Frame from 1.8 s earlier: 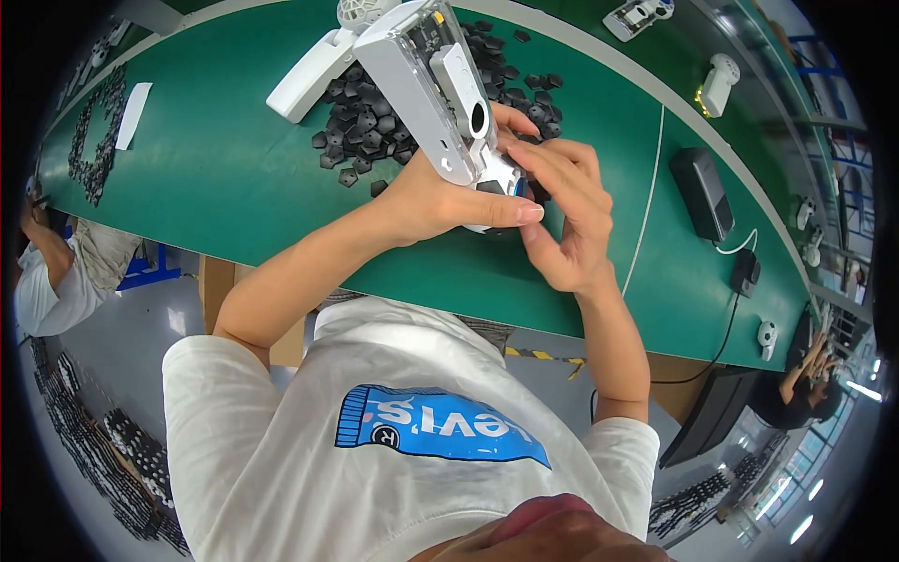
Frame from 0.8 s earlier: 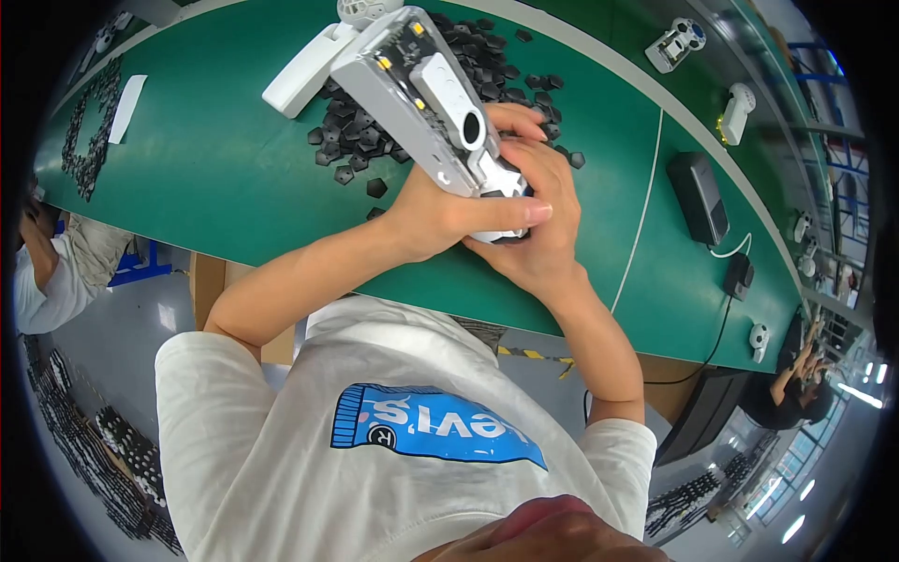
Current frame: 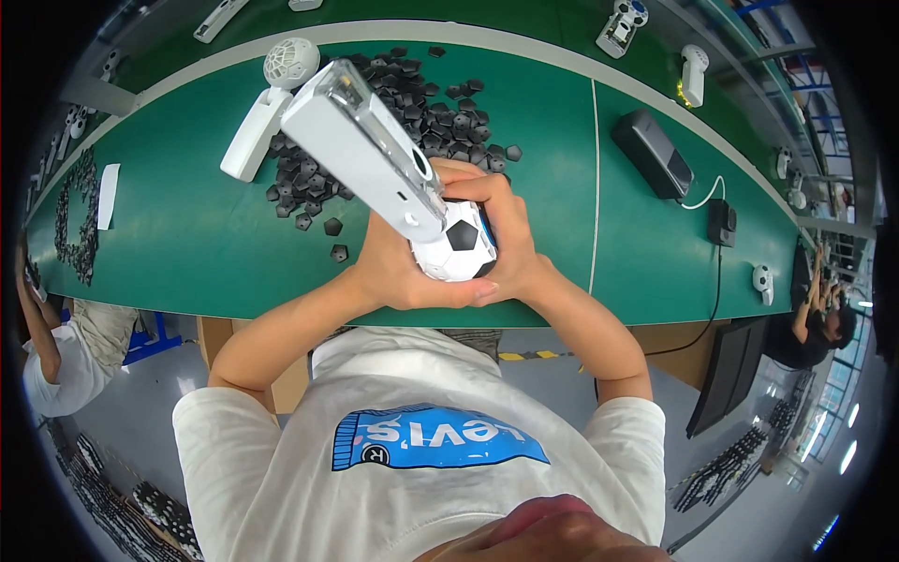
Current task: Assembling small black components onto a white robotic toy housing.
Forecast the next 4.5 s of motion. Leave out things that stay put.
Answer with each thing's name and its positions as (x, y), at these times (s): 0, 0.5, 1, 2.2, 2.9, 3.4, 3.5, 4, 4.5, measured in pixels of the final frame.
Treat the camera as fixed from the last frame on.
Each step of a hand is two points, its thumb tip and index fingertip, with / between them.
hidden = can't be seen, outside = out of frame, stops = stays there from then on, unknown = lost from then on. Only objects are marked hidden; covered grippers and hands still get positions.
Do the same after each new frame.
white soccer-ball handheld fan: (391, 171) (383, 187) (407, 228) (391, 211) (590, 14) outside stops
white soccer-ball handheld fan: (264, 115) (264, 115) (264, 115) (264, 115) (264, 115) (278, 102) (270, 109) (188, 130) (193, 153)
left hand: (484, 292)/(476, 184) (480, 293)/(472, 192) (452, 267)/(460, 183) (416, 247)/(429, 213) (324, 127)/(299, 65) (288, 120)/(261, 86) (285, 135)/(255, 96) (201, 120)/(189, 104) (338, 36)/(331, 12)
right hand: (428, 275)/(445, 199) (428, 270)/(440, 203) (437, 217)/(399, 206) (444, 214)/(430, 167) (600, 45)/(573, 32) (429, 77)/(437, 48) (384, 91)/(392, 68) (756, 146)/(756, 140) (751, 271)/(769, 283)

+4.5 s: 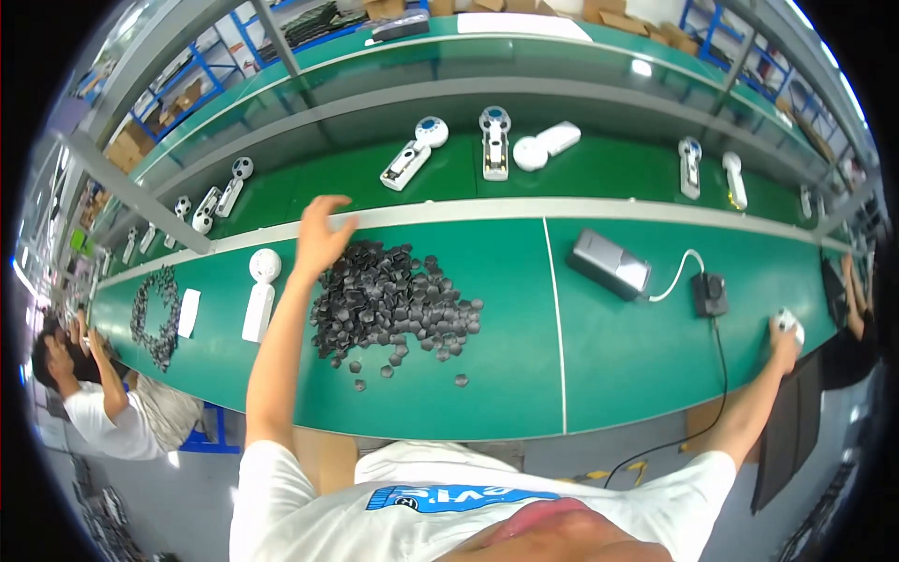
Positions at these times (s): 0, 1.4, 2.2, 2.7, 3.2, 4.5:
white soccer-ball handheld fan: (789, 326) (489, 360) (344, 340) (360, 336) (359, 337) (331, 323)
black pentagon piece: (461, 381) (461, 381) (477, 376) (480, 370) (456, 362) (437, 342)
left hand: (353, 221)/(345, 201) (377, 327)/(357, 286) (360, 343)/(383, 291) (377, 338)/(385, 310) (375, 341)/(382, 310) (355, 311)/(336, 268)
right hand: (775, 322)/(797, 322) (691, 311)/(595, 243) (488, 387)/(483, 367) (477, 376)/(489, 379) (463, 366)/(471, 364) (449, 347)/(451, 339)

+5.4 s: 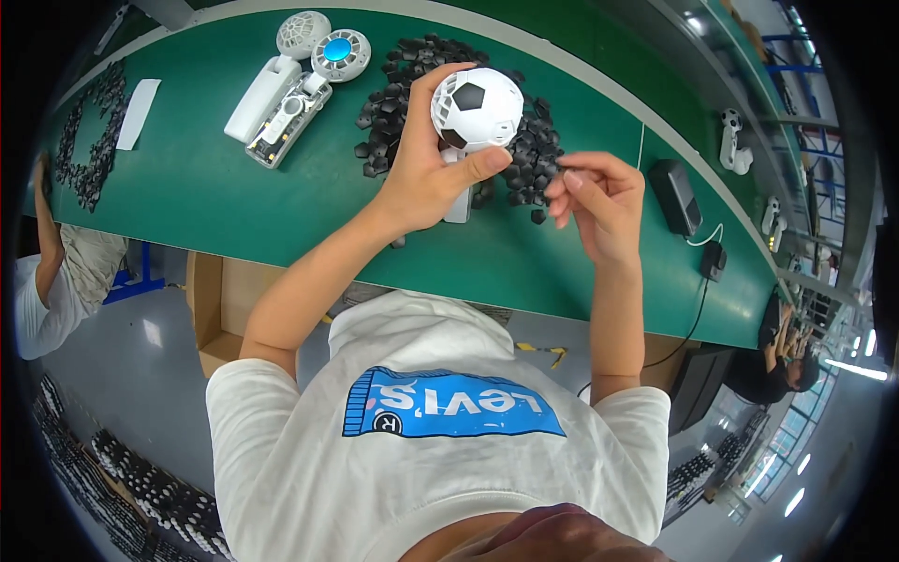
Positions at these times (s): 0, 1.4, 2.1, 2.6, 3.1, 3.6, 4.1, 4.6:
white soccer-ball handheld fan: (471, 138) (486, 144) (486, 145) (495, 157) (498, 153) (488, 170) (470, 172) (483, 171)
black pentagon piece: (562, 169) (522, 172) (517, 182) (545, 184) (532, 190) (491, 210) hidden hidden
left hand: (514, 160)/(467, 66) (521, 205)/(480, 81) (513, 206)/(480, 84) (524, 217)/(496, 97) (526, 219)/(490, 97) (513, 248)/(499, 125) (490, 229)/(477, 119) (511, 231)/(495, 126)
right hand: (566, 183)/(557, 165) (502, 183)/(529, 183) (510, 184)/(531, 182) (532, 190)/(550, 177) (527, 197)/(550, 184) (461, 222)/(491, 117) (432, 223)/(465, 116) (575, 203)/(589, 184)

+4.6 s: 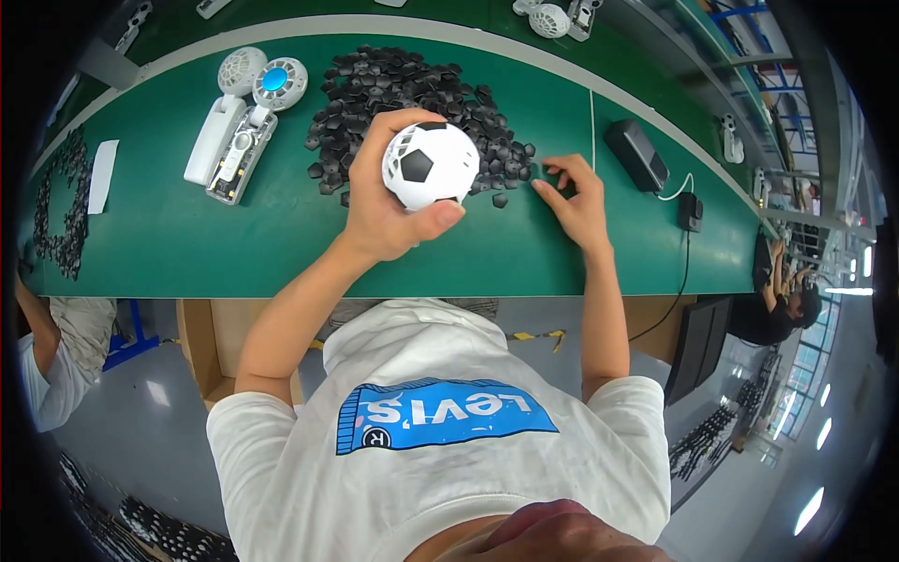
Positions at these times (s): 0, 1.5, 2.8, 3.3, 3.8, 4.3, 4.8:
white soccer-ball handheld fan: (428, 169) (408, 157) (408, 165) stops
black pentagon piece: (548, 174) (438, 156) (432, 160) (448, 162) (445, 177) (459, 178) (444, 169)
left hand: (465, 220)/(434, 124) (393, 119)/(391, 79) (396, 109)/(396, 82) (401, 110)/(410, 86) stops
right hand: (536, 185)/(545, 163) (444, 165)/(458, 154) (443, 161)/(445, 149) (452, 165)/(466, 154) (441, 187)/(472, 174) (443, 182)/(468, 174) (443, 176)/(447, 160)

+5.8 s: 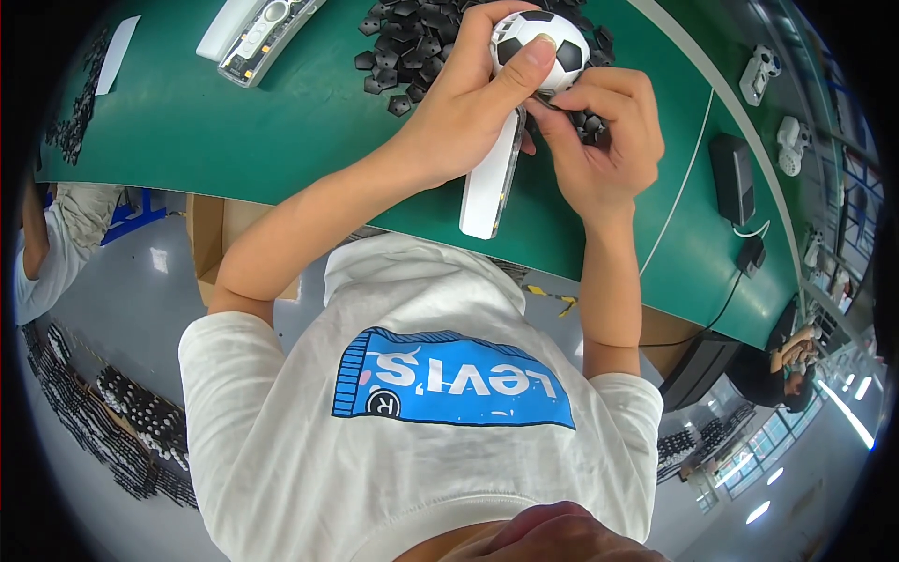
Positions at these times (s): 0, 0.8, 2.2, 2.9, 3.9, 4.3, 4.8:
white soccer-ball handheld fan: (514, 112) (505, 107) (512, 111) (506, 100) (512, 103) (522, 122) (529, 146)
black pentagon piece: (545, 100) (581, 100) (545, 96) (535, 99) (544, 94) hidden hidden
left hand: (538, 37)/(535, 12) (542, 37)/(538, 17) (537, 47)/(540, 20) (497, 21)/(518, 7) (539, 46)/(521, 12) (568, 91)/(535, 24) (593, 160)/(568, 57)
right hand: (532, 97)/(559, 84) (563, 108)/(590, 100) (526, 97)/(553, 84) (538, 104)/(559, 100) (524, 99)/(564, 92) (529, 92)/(591, 52) (514, 130)/(579, 46)

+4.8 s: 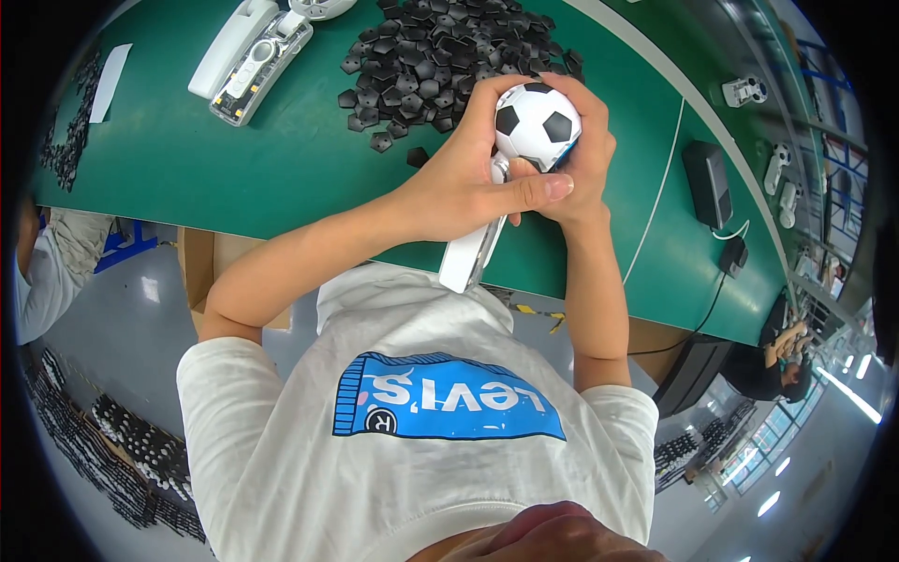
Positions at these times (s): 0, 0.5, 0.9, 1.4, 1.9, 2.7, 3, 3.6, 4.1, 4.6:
white soccer-ball handheld fan: (503, 176) (501, 178) (496, 173) (495, 222) (456, 200) (509, 214) (395, 46) (419, 5) (438, 26) (446, 43)
black pentagon piece: hidden hidden hidden hidden hidden hidden (607, 142) (595, 135) (549, 99) (548, 130)
left hand: (563, 185)/(537, 86) (567, 181)/(535, 91) (556, 173)/(529, 83) (538, 130)/(546, 92) (507, 73)/(514, 76) (551, 162)/(557, 95) (505, 107)/(481, 34) (473, 69)/(466, 35) (499, 104)/(496, 50) (515, 140)/(520, 72)
right hand: (488, 162)/(547, 75) (493, 163)/(547, 82) (493, 144)/(549, 78) (528, 117)/(531, 102) (450, 189)/(468, 164) (485, 230)/(556, 211) (608, 163)/(615, 150) (596, 151)/(599, 143) (559, 110)/(563, 98) (552, 138)/(573, 140)

